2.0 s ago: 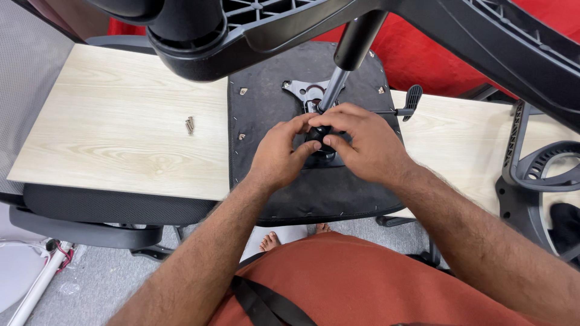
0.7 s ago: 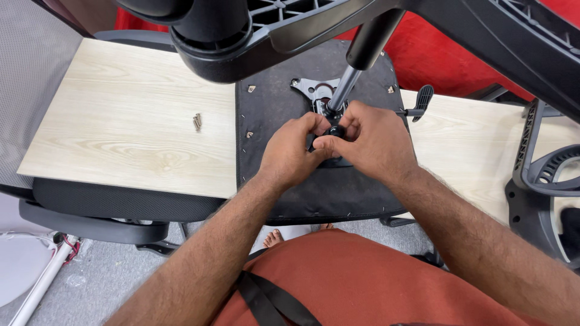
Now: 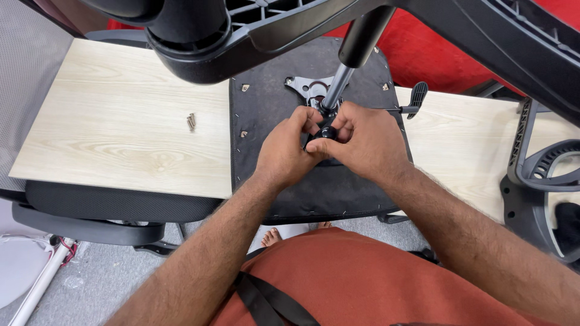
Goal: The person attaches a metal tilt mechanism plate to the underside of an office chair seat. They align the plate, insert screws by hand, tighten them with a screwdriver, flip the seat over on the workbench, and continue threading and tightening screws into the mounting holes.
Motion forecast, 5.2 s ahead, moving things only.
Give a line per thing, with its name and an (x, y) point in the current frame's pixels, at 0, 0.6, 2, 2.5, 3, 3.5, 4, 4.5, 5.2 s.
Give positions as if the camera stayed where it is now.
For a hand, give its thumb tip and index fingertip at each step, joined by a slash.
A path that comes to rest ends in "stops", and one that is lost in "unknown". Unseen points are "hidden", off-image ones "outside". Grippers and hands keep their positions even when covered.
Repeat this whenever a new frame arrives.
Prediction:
black-handled screwdriver: (325, 133) (327, 130) (326, 131) (328, 126) (328, 134) (326, 128) (341, 125) (364, 136) (355, 150)
left hand: (329, 149)/(318, 123) (332, 155)/(319, 112) (325, 142)/(320, 121) (323, 147)/(319, 125) (329, 156)/(314, 132) (311, 151)/(302, 119) (214, 157)/(202, 149) (212, 156)/(192, 131) (204, 157)/(193, 139)
right hand: (313, 149)/(338, 137) (318, 141)/(335, 131) (322, 140)/(318, 123) (324, 138)/(323, 114) (313, 146)/(340, 136) (322, 136)/(327, 116) (354, 109)/(362, 101) (377, 122)/(389, 113) (365, 137)/(375, 129)

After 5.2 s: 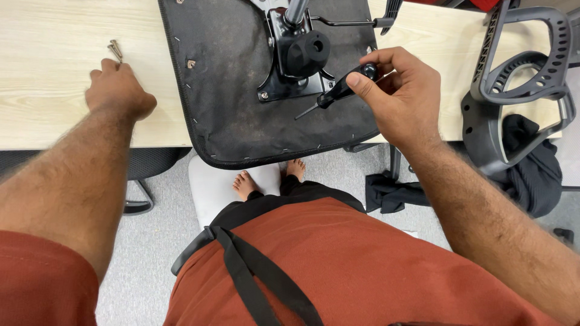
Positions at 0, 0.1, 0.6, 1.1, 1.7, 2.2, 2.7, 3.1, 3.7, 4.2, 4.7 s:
black-handled screwdriver: (337, 92) (336, 92) (325, 99) (325, 101) (369, 87) (381, 85) (386, 106) (368, 131) (340, 139) stops
silver screw: (117, 54) (117, 54) (120, 53) hidden hidden (125, 108) (120, 99) (150, 94) (235, 112) (238, 118) (243, 117)
left hand: (141, 99)/(121, 74) (143, 101)/(124, 75) (141, 95)/(121, 69) (135, 92)/(112, 83) (129, 102)/(124, 98) (117, 113)/(123, 109) (128, 103)/(126, 101) (152, 95)/(168, 95) (247, 135)/(233, 114) (244, 155)/(235, 121) (245, 153)/(236, 119)
right hand: (351, 77)/(362, 67) (351, 77)/(362, 66) (340, 86)/(348, 75) (340, 87)/(348, 77) (398, 71)/(399, 61) (420, 63)/(408, 59) (423, 61)/(412, 71) (354, 97)/(356, 91) (320, 119)/(323, 80) (313, 123)/(313, 85) (316, 125)/(315, 83)

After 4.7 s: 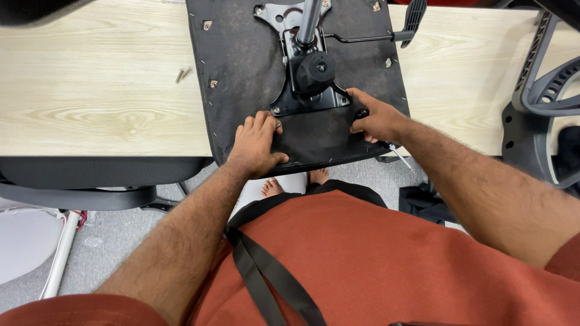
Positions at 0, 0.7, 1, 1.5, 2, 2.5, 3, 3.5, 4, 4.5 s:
black-handled screwdriver: (384, 142) (388, 145) (388, 141) (387, 130) (387, 115) (377, 67) (371, 64) (368, 64) (363, 58) (364, 61)
silver screw: (278, 125) (324, 105) (334, 104) (330, 101) (330, 101) (333, 101) (332, 102) (330, 102) (330, 102) (337, 104)
left hand: (287, 160)/(278, 130) (326, 116)/(325, 101) (338, 111)/(336, 100) (333, 106)/(332, 97) (337, 105)/(331, 100) (340, 105)/(332, 101) (340, 106)/(331, 101) (340, 107)/(330, 100) (336, 104)/(332, 99) (353, 112)/(331, 84)
right hand: (354, 129)/(351, 90) (368, 127)/(374, 94) (368, 129)/(371, 96) (368, 119)/(364, 91) (374, 110)/(364, 82) (368, 66)/(381, 42) (357, 68)/(375, 43) (344, 79)/(361, 43) (361, 54)/(362, 26) (345, 59)/(373, 49)

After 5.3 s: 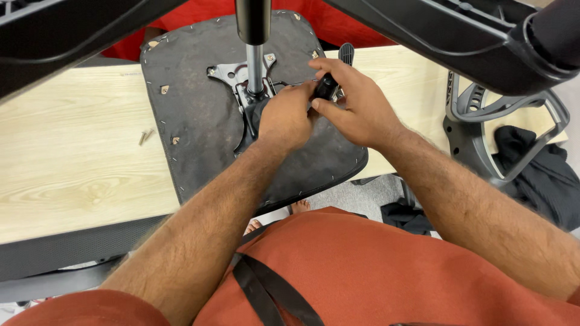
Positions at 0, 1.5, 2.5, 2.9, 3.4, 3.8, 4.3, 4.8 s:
left hand: (321, 109)/(317, 93) (336, 107)/(323, 80) (333, 101)/(337, 79) (342, 106)/(327, 80) (345, 104)/(330, 84) (334, 94)/(330, 78) (340, 102)/(334, 83) (338, 102)/(339, 75)
right hand: (317, 101)/(314, 67) (314, 96)/(329, 66) (327, 124)/(325, 89) (318, 115)/(324, 106) (320, 115)/(326, 107) (317, 118)/(316, 105) (317, 119)/(325, 112) (319, 121)/(323, 118)

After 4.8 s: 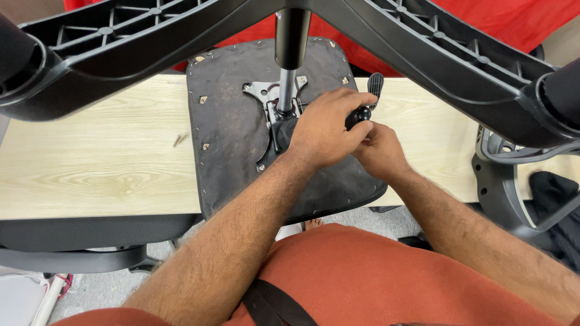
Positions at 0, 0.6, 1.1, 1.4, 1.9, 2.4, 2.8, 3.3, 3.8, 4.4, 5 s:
black five-star wheeled chair base: (295, 4) (295, 4) (295, 4) (295, 4) (295, 4) (295, 4) (295, 4) (295, 4) (295, 4) (295, 4) outside
left hand: (367, 126)/(370, 100) (362, 121)/(362, 105) (369, 131)/(359, 113) (361, 124)/(365, 106) (373, 127)/(364, 104) (357, 120)/(365, 104) (367, 126)/(367, 108) (365, 126)/(370, 110) (375, 129)/(373, 105) (393, 126)/(388, 97) (457, 66)/(436, 86)
right hand: (346, 141)/(349, 139) (343, 140)/(347, 125) (347, 139)/(354, 137) (343, 142)/(347, 129) (344, 141)/(351, 134) (343, 140)/(343, 129) (348, 137)/(350, 133) (345, 140)/(349, 128) (349, 139)/(349, 137) (346, 141)/(349, 133) (353, 120)/(351, 109)

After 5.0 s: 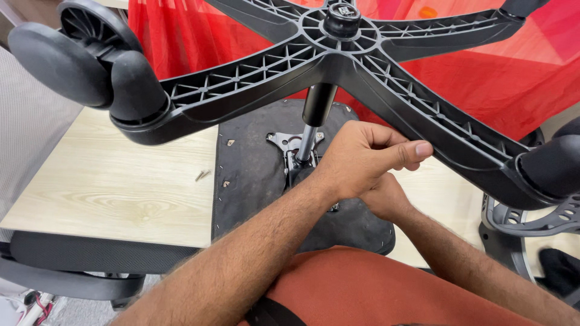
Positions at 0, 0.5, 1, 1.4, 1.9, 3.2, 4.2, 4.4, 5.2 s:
black-handled screwdriver: hidden hidden (349, 175) (356, 168) (351, 160) stops
black five-star wheeled chair base: (339, 38) (327, 45) (333, 69) stops
left hand: (425, 151)/(414, 161) (433, 142)/(421, 148) (358, 164)/(350, 151) (368, 173)/(362, 157) (364, 162)/(366, 148) (364, 167)/(359, 152) (361, 167)/(361, 150) (359, 166)/(363, 143) (359, 162)/(360, 148)
right hand: (349, 177)/(348, 167) (345, 178)/(342, 163) (341, 191)/(342, 182) (343, 189)/(349, 176) (342, 181)/(345, 179) (338, 185)/(346, 179) (340, 184)/(340, 169) stops

